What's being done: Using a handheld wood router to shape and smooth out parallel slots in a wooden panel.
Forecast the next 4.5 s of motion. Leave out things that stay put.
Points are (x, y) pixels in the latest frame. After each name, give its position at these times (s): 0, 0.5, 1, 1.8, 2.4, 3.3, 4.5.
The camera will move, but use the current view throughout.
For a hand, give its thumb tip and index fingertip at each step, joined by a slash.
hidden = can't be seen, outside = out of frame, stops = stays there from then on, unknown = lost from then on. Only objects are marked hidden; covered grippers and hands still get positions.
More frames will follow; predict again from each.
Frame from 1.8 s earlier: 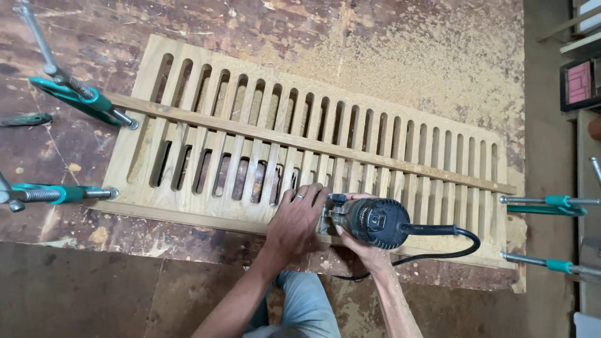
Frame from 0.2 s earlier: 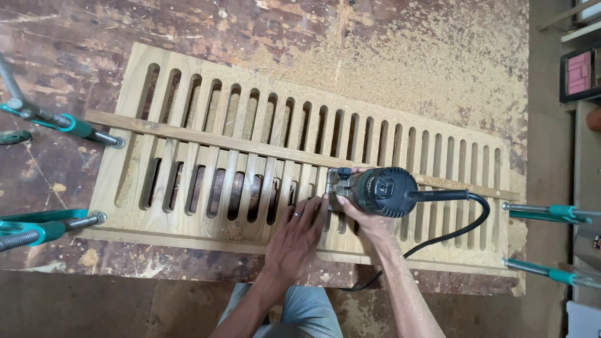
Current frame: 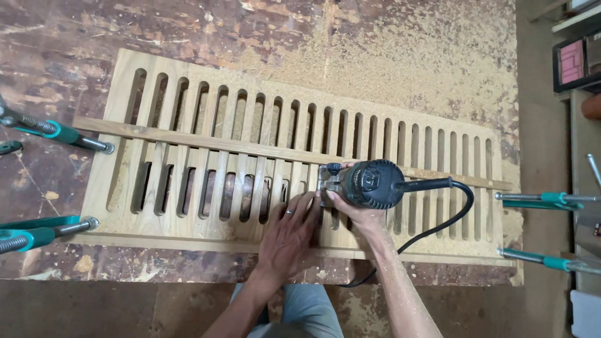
black and teal corded trim router: (362, 185) (366, 181) (362, 225) (363, 189) (361, 168) (377, 167) (381, 211)
left hand: (323, 261)/(318, 197) (312, 234)/(323, 200) (324, 278)/(320, 232) (332, 239)/(325, 204) (331, 224)/(324, 199) (354, 224)/(337, 204) (338, 233)/(336, 203)
right hand: (329, 192)/(347, 168) (331, 187)/(348, 173) (331, 226)/(347, 211) (333, 182)/(356, 172) (340, 162)/(357, 160) (357, 156)/(368, 153) (352, 210)/(367, 198)

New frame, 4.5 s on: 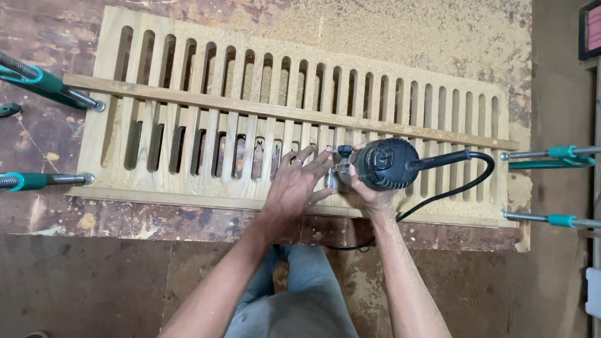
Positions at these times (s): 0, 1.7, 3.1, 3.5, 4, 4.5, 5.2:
black and teal corded trim router: (376, 166) (379, 168) (372, 141) (375, 137) (376, 148) (377, 151) (377, 162)
left hand: (333, 191)/(331, 162) (353, 104)/(349, 109) (337, 167)/(333, 139) (337, 167)/(334, 140) (334, 173)/(333, 147) (337, 207)/(334, 149) (315, 201)/(332, 164)
right hand: (346, 166)/(360, 152) (352, 167)/(371, 146) (345, 142)/(356, 133) (337, 143)/(357, 124) (334, 156)/(359, 136) (333, 160)/(353, 139) (333, 173)/(354, 150)

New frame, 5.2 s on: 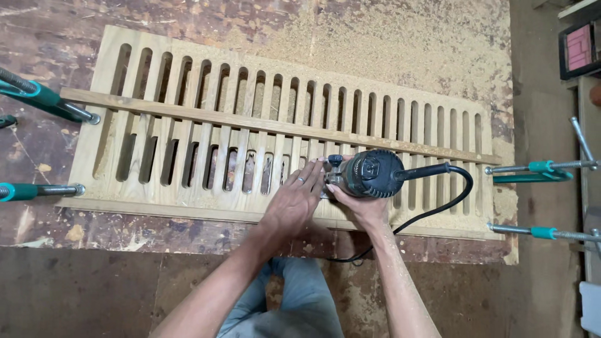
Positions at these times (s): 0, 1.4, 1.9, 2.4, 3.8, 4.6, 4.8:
black and teal corded trim router: (366, 176) (360, 168) (363, 172) (366, 193) (363, 206) (368, 162) (367, 157)
left hand: (306, 213)/(323, 176) (327, 239)/(325, 221) (317, 255)/(324, 224) (323, 235)/(321, 174) (306, 223)/(311, 182) (324, 230)/(316, 169) (328, 226)/(316, 169)
right hand: (323, 185)/(344, 164) (326, 192)/(352, 170) (328, 191)/(353, 171) (323, 205)/(345, 184) (322, 208)/(344, 183) (334, 173)/(349, 158) (333, 166)/(349, 153)

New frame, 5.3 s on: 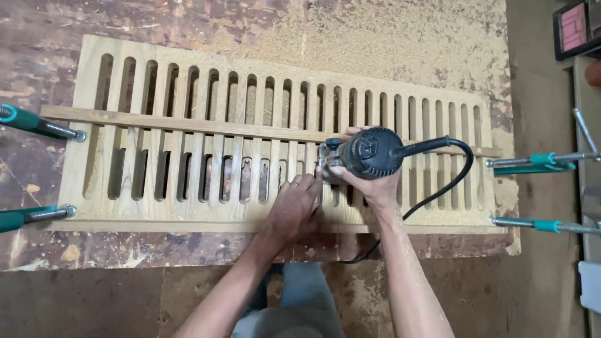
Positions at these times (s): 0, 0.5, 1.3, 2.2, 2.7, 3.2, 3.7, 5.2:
black and teal corded trim router: (363, 155) (364, 189) (359, 201) (362, 162) (363, 179) (364, 151) (363, 139) (370, 135)
left hand: (320, 215)/(321, 174) (321, 238)/(319, 206) (317, 226)/(318, 193) (325, 192)/(323, 166) (327, 216)/(323, 184) (327, 205)/(315, 184) (327, 201)/(313, 175) (352, 199)/(338, 198)
right hand: (330, 170)/(359, 134) (333, 193)/(346, 176) (330, 197)/(343, 189) (332, 163)/(345, 151) (333, 181)/(349, 166) (343, 156)/(355, 138) (343, 144)/(351, 132) (355, 132)/(353, 131)

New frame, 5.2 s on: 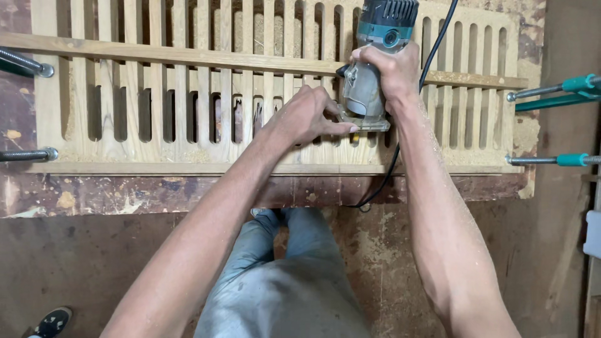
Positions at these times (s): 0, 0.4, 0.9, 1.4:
black and teal corded trim router: (377, 54) (383, 60) (391, 86) (393, 110)
left hand: (356, 132)/(341, 133) (354, 139)/(333, 133) (343, 154)/(335, 126) (341, 151)/(332, 118)
right hand: (360, 52)/(358, 52) (363, 58)/(372, 53) (354, 84)/(371, 76) (356, 112)/(368, 97)

